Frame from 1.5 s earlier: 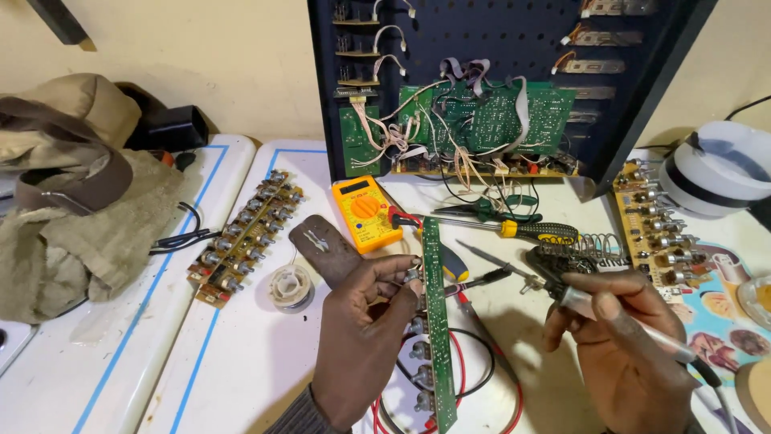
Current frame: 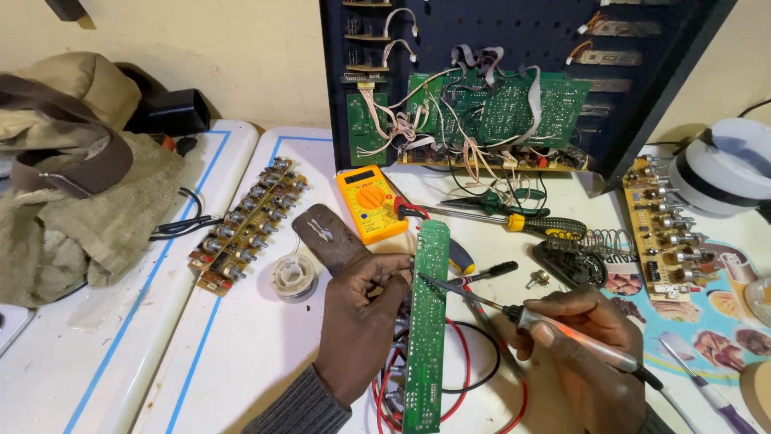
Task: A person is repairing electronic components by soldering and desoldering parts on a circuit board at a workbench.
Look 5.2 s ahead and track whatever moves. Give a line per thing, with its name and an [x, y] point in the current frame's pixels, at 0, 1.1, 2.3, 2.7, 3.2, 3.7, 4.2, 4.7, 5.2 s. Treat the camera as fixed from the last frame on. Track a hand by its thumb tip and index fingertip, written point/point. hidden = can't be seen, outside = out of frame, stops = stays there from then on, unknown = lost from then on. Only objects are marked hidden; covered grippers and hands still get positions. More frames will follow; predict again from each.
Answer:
long green circuit board with potentiometers: [426, 325] [429, 326] [432, 326] [442, 317] [443, 316] [445, 319] [447, 319] [443, 319] [439, 319]
soldering iron with clear handle: [540, 324] [542, 328] [542, 324] [548, 316] [547, 313] [547, 312] [553, 313] [549, 316] [547, 315]
left hand: [399, 277]/[417, 265] [400, 282]/[416, 262] [399, 282]/[415, 260] [437, 300]/[425, 255] [434, 298]/[423, 257] [435, 298]/[422, 265] [438, 304]/[422, 266] [415, 281]/[420, 265] [412, 279]/[422, 257]
right hand: [541, 328]/[535, 312] [535, 334]/[534, 308] [543, 332]/[538, 307] [547, 324]/[545, 300] [550, 323]/[548, 297] stops

